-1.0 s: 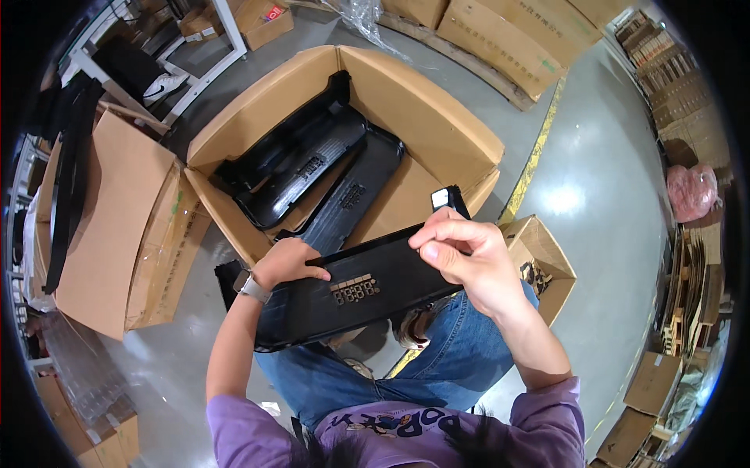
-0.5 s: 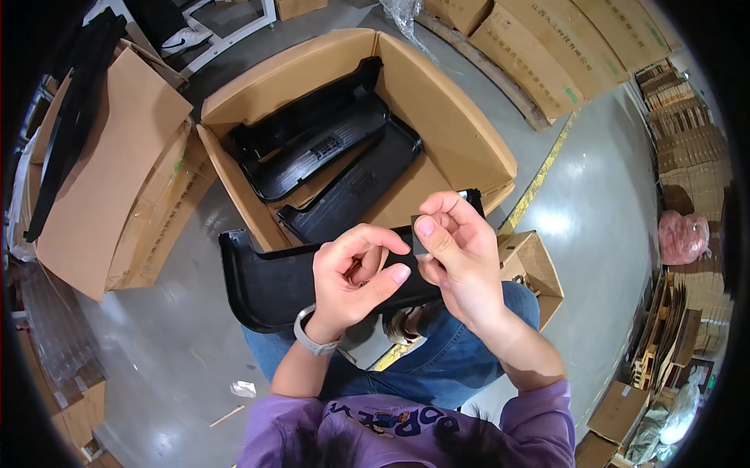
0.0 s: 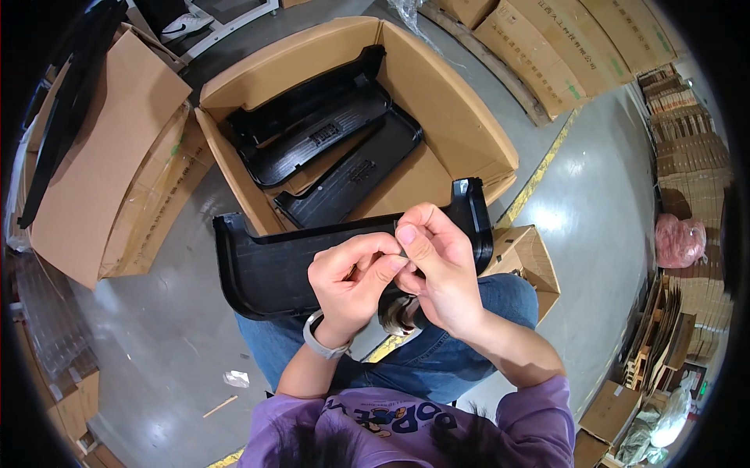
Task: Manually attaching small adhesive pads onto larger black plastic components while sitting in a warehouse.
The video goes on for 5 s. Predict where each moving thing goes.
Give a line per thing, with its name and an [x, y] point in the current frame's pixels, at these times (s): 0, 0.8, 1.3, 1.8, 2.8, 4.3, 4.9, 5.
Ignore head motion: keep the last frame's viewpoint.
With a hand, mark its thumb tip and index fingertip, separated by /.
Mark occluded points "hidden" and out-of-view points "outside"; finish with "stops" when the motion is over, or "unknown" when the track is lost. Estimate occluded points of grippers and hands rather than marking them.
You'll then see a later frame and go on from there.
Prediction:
small dark adhesive pad: [402, 248] [392, 235] [392, 237] [395, 243] [384, 238] [396, 223] [388, 257] [389, 258]
left hand: [402, 253]/[396, 242] [400, 257]/[388, 244] [395, 251]/[394, 241] [391, 246]/[387, 242] [379, 241]/[374, 239] [349, 219]/[335, 240] [333, 254]/[322, 257] [333, 254]/[322, 257]
right hand: [406, 225]/[402, 226] [407, 224]/[400, 227] [409, 227]/[398, 231] [401, 218]/[394, 218] [393, 229]/[388, 225] [400, 217]/[404, 219] [392, 251]/[394, 252] [392, 253]/[396, 254]

